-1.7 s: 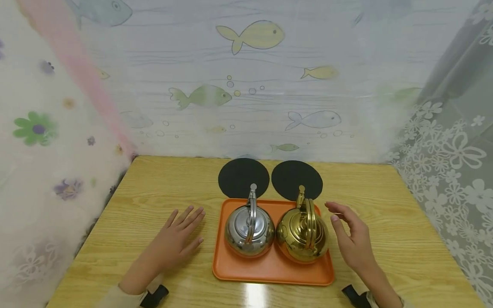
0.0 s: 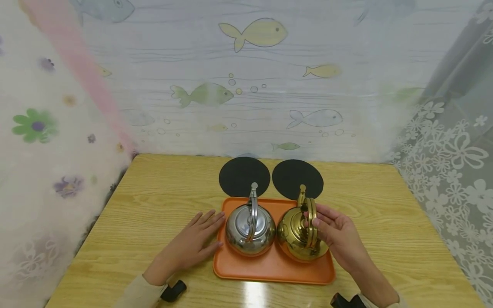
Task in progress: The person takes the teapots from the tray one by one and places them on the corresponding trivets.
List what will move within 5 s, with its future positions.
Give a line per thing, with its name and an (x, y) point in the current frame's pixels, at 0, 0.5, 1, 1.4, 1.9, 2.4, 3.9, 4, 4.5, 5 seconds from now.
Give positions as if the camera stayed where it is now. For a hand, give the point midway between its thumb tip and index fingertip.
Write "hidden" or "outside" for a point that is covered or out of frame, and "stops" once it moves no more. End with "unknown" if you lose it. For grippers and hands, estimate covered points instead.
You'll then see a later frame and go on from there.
gold metal teapot: (303, 232) (303, 232) (306, 229) (306, 229) (306, 229) (306, 229) (307, 223) (308, 222) (316, 217) (317, 213)
right hand: (309, 211) (309, 211) (313, 208) (312, 207) (311, 208) (311, 209) (318, 206) (320, 205) (328, 198) (328, 193)

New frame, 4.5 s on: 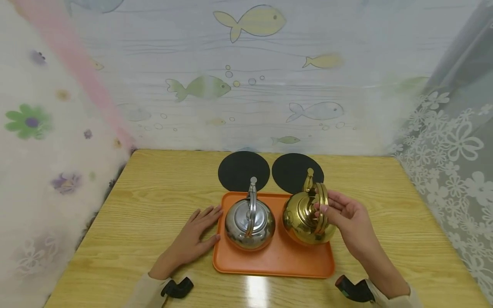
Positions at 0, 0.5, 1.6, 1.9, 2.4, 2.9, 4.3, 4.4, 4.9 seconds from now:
gold metal teapot: (309, 216) (310, 213) (305, 204) (303, 202) (301, 197) (300, 193) (300, 184) stops
right hand: (319, 199) (320, 193) (312, 183) (308, 181) (307, 176) (306, 171) (305, 160) stops

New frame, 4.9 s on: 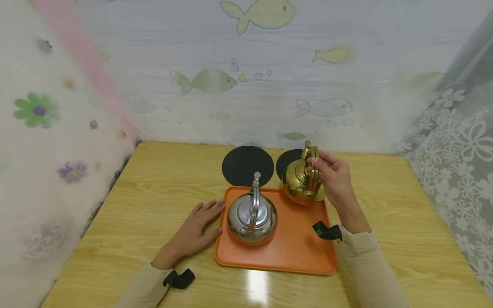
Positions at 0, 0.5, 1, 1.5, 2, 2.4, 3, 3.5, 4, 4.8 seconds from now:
gold metal teapot: (304, 180) (304, 180) (302, 178) (301, 175) (301, 171) (301, 168) (300, 166) stops
right hand: (310, 154) (309, 154) (308, 152) (307, 149) (307, 145) (307, 143) (306, 139) (302, 138) stops

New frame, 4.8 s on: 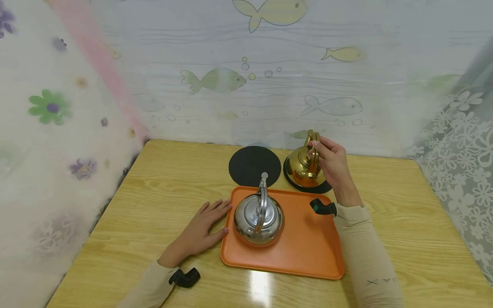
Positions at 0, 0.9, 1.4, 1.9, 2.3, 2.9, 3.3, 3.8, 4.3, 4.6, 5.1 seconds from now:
right hand: (309, 138) (311, 142) (313, 148) (315, 156) (314, 161) (315, 164) (310, 169) (306, 179) (301, 190) (294, 197) (289, 207)

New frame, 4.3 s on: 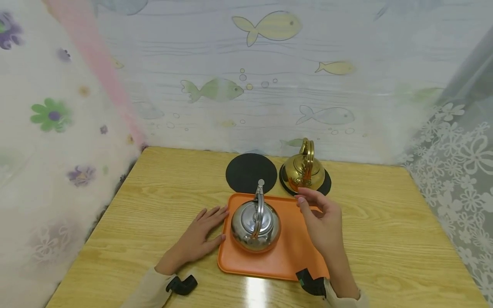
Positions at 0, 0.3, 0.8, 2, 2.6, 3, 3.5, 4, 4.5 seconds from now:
right hand: (296, 195) (290, 201) (285, 211) (261, 210) (257, 212) (257, 213) (256, 212) (253, 214) (252, 214)

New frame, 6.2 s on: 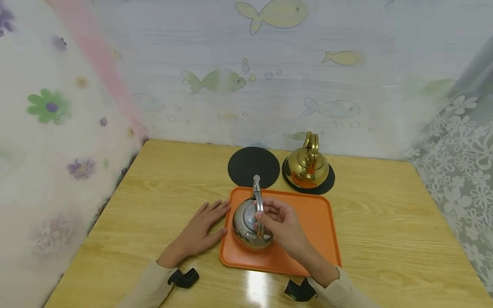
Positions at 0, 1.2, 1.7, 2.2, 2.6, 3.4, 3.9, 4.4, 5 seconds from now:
silver metal teapot: (255, 222) (257, 210) (259, 204) (261, 199) (261, 195) (262, 188) (261, 186) (261, 180) (262, 175)
right hand: (252, 210) (255, 200) (258, 193) (259, 188) (259, 182) (260, 175) (259, 171) (259, 165) (259, 159)

